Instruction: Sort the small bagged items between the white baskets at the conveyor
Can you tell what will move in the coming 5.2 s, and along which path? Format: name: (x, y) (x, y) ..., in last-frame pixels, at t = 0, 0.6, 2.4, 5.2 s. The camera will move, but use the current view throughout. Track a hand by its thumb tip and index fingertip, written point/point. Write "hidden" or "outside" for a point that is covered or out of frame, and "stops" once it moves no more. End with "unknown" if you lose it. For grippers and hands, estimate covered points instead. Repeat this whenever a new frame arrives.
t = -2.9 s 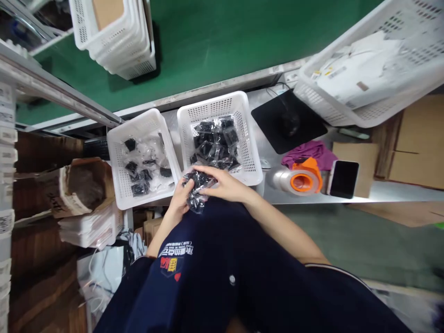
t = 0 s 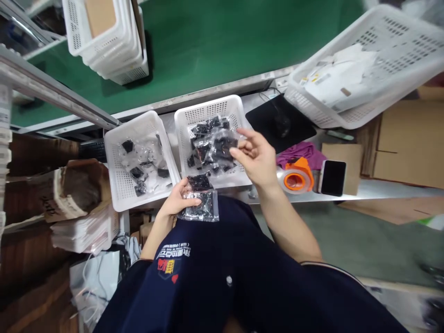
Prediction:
left hand: (203, 200)/(199, 183) (200, 202)/(198, 173) (144, 161)/(138, 155) unknown
right hand: (225, 152)/(234, 128) (218, 173)/(211, 168) (221, 170)/(224, 161) (232, 178)/(228, 175)

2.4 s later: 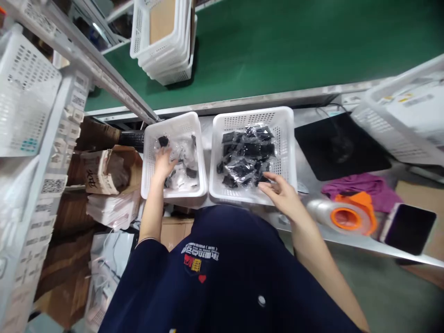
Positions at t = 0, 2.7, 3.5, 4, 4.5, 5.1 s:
small bagged black part: (163, 141) hidden (162, 144) (158, 143) (198, 175) (189, 166)
right hand: (257, 184)/(261, 175) (264, 195)/(260, 191) (263, 194)/(260, 192) (246, 180)/(250, 173) (201, 176)/(207, 177) (193, 168)/(197, 168)

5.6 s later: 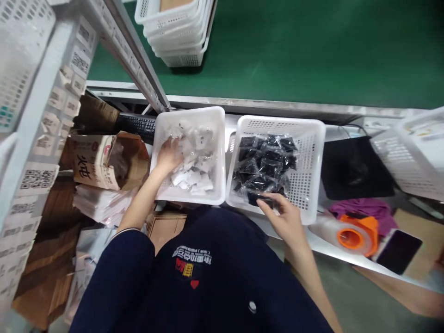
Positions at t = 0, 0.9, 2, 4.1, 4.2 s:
small bagged black part: (258, 199) (295, 216) (297, 212) hidden hidden
left hand: (184, 159)/(179, 141) (194, 177)/(189, 158) (177, 162)/(172, 150) unknown
right hand: (257, 200)/(258, 196) (294, 217)/(289, 213) (298, 213)/(293, 211) (198, 164)/(203, 150) (224, 153)/(223, 146)

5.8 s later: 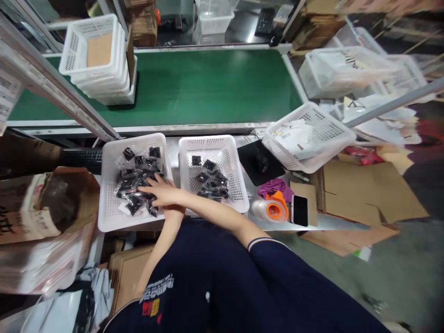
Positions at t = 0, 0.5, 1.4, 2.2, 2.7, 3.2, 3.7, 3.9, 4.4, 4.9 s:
bunch of bagged black parts: hidden hidden (220, 191) (140, 192) hidden hidden hidden hidden hidden hidden
small bagged black part: hidden hidden hidden hidden hidden (219, 191) (225, 181) (217, 162) stops
right hand: (152, 201)/(136, 189) (166, 178)/(158, 162) (217, 189)/(214, 186) (137, 209)/(133, 188) (215, 194)/(218, 190) (220, 197)/(221, 190) (233, 181)/(233, 178) (220, 181)/(223, 172) (216, 186)/(218, 180) (199, 187)/(197, 177)

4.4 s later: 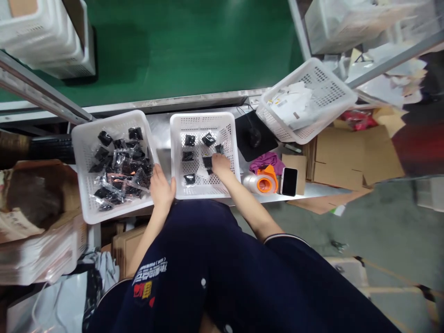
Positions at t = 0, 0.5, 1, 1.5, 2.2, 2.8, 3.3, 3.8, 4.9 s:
small bagged black part: hidden hidden hidden hidden (143, 166) (165, 161) hidden hidden hidden
right hand: (207, 165)/(209, 159) (189, 168)/(186, 158) (146, 179)/(150, 180) (147, 189)/(147, 188) (140, 168)/(147, 162) (160, 166)/(168, 155) (150, 165)/(151, 169) (141, 160)/(139, 162) (136, 162)/(135, 162)

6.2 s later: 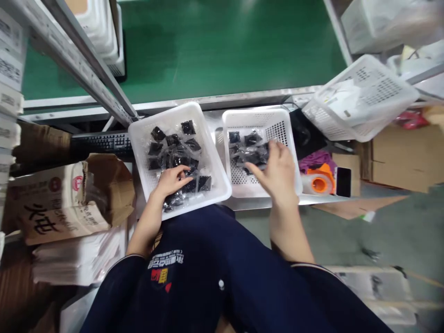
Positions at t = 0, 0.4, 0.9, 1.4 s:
left hand: (191, 178)/(190, 171) (193, 184)/(195, 175) (195, 188)/(194, 181) (178, 168)/(176, 163)
right hand: (245, 161)/(264, 142) (196, 188)/(196, 186) (226, 181)/(231, 158) (238, 169)/(245, 165)

